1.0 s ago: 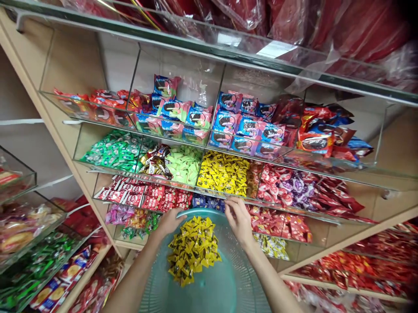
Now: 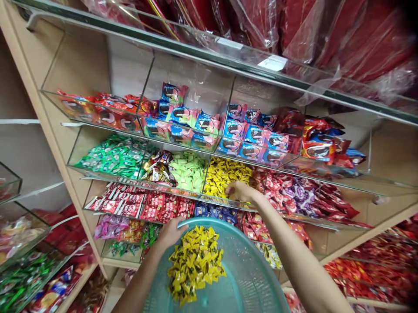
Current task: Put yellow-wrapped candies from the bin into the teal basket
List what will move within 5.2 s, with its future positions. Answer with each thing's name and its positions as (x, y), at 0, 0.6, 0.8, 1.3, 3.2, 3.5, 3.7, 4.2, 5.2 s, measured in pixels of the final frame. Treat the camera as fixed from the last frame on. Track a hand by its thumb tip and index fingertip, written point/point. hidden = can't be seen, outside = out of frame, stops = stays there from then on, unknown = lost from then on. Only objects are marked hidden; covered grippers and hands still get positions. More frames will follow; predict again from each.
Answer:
yellow-wrapped candy: hidden hidden hidden hidden hidden (223, 201) (219, 230) hidden hidden
right hand: (232, 198)/(226, 195) (228, 194)/(225, 193) (232, 188)/(228, 185) (223, 237)/(218, 236) (228, 190)/(231, 193) (227, 205)/(227, 206) (226, 236)/(226, 234) (220, 234)/(221, 228) (233, 197)/(234, 194)

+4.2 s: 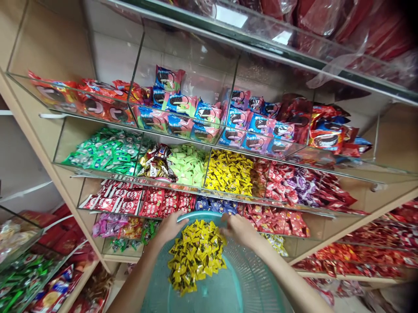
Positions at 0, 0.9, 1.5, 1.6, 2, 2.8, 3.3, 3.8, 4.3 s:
yellow-wrapped candy: hidden hidden hidden (235, 182) (222, 197) (202, 221) (207, 224) stops
right hand: (223, 228)/(223, 221) (234, 190)/(235, 187) (233, 184)/(233, 182) (236, 180)/(235, 176) (228, 197)/(228, 194) (205, 227)/(204, 225) (207, 229)/(209, 226) (208, 226)/(207, 228) (206, 227)/(207, 230)

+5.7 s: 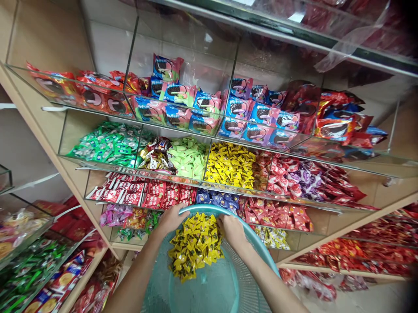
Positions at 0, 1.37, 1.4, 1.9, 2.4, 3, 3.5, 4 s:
yellow-wrapped candy: hidden hidden hidden (224, 188) (210, 205) (215, 211) (218, 220) hidden
right hand: (221, 219)/(221, 223) (241, 182)/(241, 183) (241, 181)/(241, 182) (230, 187)/(226, 185) (216, 202)/(214, 202) (220, 211)/(220, 209) (223, 220)/(220, 225) (218, 223)/(215, 223)

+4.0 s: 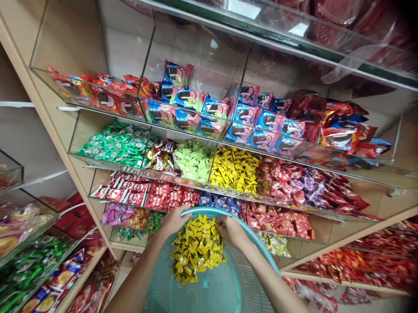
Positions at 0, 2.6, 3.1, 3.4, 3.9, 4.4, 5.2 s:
yellow-wrapped candy: hidden (213, 204) (214, 217) hidden hidden hidden hidden
right hand: (221, 227)/(217, 227) (217, 211)/(216, 198) (218, 220)/(214, 213) (216, 222)/(211, 215) (234, 179)/(230, 178) (237, 188)/(233, 189) (243, 191)/(236, 193)

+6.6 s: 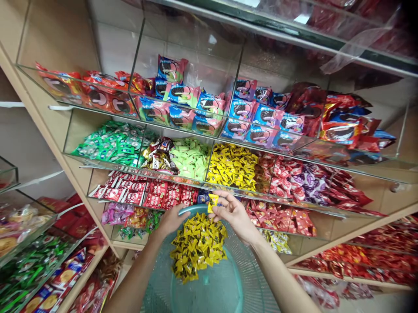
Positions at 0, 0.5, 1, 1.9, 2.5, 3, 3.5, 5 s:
teal plastic basket: hidden (214, 264) (214, 265) (220, 258) (221, 260) (221, 260) (221, 260) (221, 270)
yellow-wrapped candy: (213, 202) (212, 209) (207, 217) hidden hidden hidden hidden hidden
right hand: (215, 210)/(215, 193) (213, 213)/(211, 203) (209, 222)/(203, 212) (240, 184)/(236, 180) (252, 177)/(247, 176) (248, 177)/(244, 176) (248, 177)/(245, 177) (243, 225)/(245, 212)

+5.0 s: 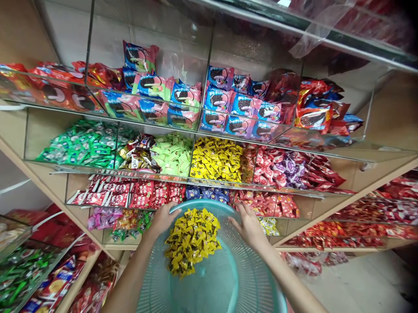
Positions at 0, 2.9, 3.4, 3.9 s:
teal plastic basket: (210, 263) hidden outside outside
left hand: (181, 210)/(180, 211) (211, 222)/(208, 202) (208, 221)/(205, 201) (208, 221)/(204, 200)

